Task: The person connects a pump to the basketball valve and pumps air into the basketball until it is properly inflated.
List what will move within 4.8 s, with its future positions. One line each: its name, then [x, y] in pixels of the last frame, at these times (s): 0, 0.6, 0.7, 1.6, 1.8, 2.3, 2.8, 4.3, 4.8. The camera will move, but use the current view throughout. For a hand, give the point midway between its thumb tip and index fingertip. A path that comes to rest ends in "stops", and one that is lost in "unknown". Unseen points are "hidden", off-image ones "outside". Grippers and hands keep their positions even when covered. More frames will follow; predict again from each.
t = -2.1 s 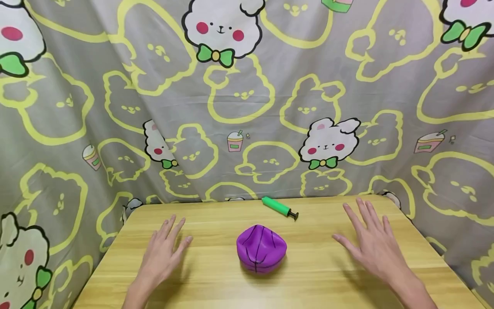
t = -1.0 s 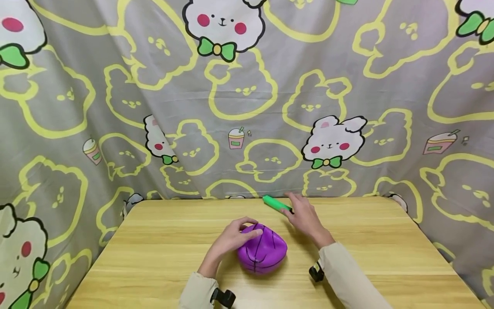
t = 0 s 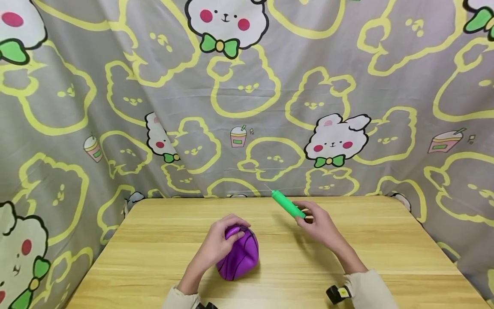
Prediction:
purple basketball: [237, 254] [238, 258] [237, 258] [235, 258] [232, 262] [230, 264] [237, 267] [243, 268] [243, 267]
green hand pump with black plunger: [291, 207] [306, 214] [308, 215] [307, 225] [304, 231] [293, 245] [294, 247] [296, 243] [299, 241]
left hand: [247, 232] [250, 244] [250, 245] [236, 240] [233, 244] [238, 248] [249, 250] [259, 254] [265, 253]
right hand: [295, 212] [306, 218] [306, 220] [305, 229] [304, 235] [292, 249] [291, 251] [294, 248] [299, 241]

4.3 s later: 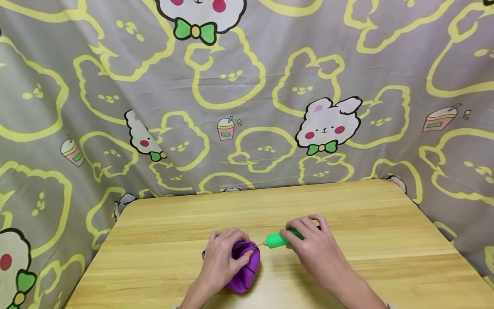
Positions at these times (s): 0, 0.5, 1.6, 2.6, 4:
purple basketball: [235, 265] [236, 264] [236, 264] [234, 263] [202, 231]
green hand pump with black plunger: [288, 237] [290, 235] [287, 240] [280, 240] [249, 226]
left hand: [252, 250] [258, 249] [259, 249] [257, 249] [229, 224]
right hand: [287, 242] [291, 235] [284, 241] [273, 242] [270, 236]

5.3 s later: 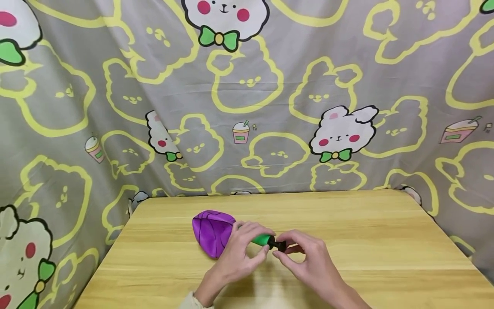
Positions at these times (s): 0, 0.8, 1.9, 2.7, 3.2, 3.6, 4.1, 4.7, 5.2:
green hand pump with black plunger: [258, 239] [251, 229] [251, 236] [252, 235] [246, 231] [245, 229] [248, 232] [256, 238] [256, 238]
left hand: [273, 244] [265, 233] [267, 241] [267, 240] [260, 234] [259, 232] [264, 234] [271, 241] [270, 241]
right hand: [276, 251] [304, 256] [276, 248] [285, 253] [304, 250] [306, 245] [291, 246] [277, 247] [279, 249]

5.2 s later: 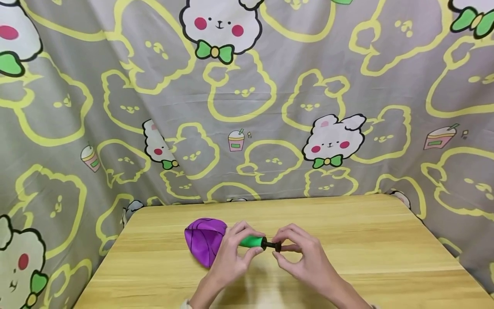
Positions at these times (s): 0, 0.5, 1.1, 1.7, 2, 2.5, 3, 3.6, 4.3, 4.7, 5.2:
green hand pump with black plunger: [251, 241] [243, 236] [240, 233] [245, 238] [251, 242] [255, 242] [247, 237] [244, 234] [250, 239] [254, 243] [254, 242]
left hand: [265, 245] [257, 239] [254, 237] [261, 241] [266, 245] [269, 246] [261, 240] [258, 236] [265, 241] [270, 247] [269, 246]
right hand: [274, 251] [287, 247] [295, 245] [277, 247] [272, 248] [273, 250] [287, 246] [303, 242] [282, 247] [275, 251] [272, 251]

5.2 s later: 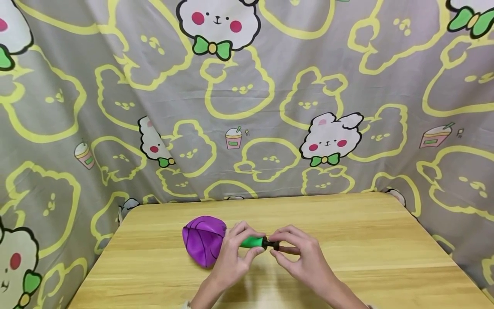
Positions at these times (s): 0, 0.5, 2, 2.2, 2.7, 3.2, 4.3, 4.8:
right hand: [270, 250] [276, 251] [280, 245] [276, 247] [271, 247] [276, 250] [298, 249] [282, 248]

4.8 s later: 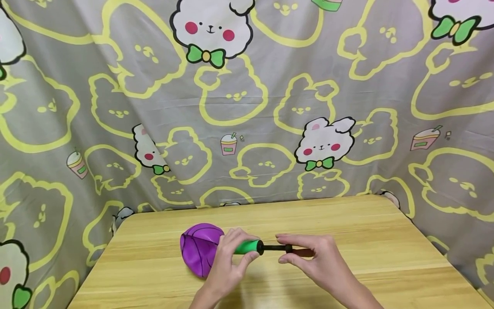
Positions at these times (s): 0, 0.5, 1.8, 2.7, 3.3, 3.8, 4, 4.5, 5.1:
right hand: [278, 252] [270, 254] [293, 251] [282, 255] [269, 257] [262, 254] [259, 253] [260, 253] [273, 261]

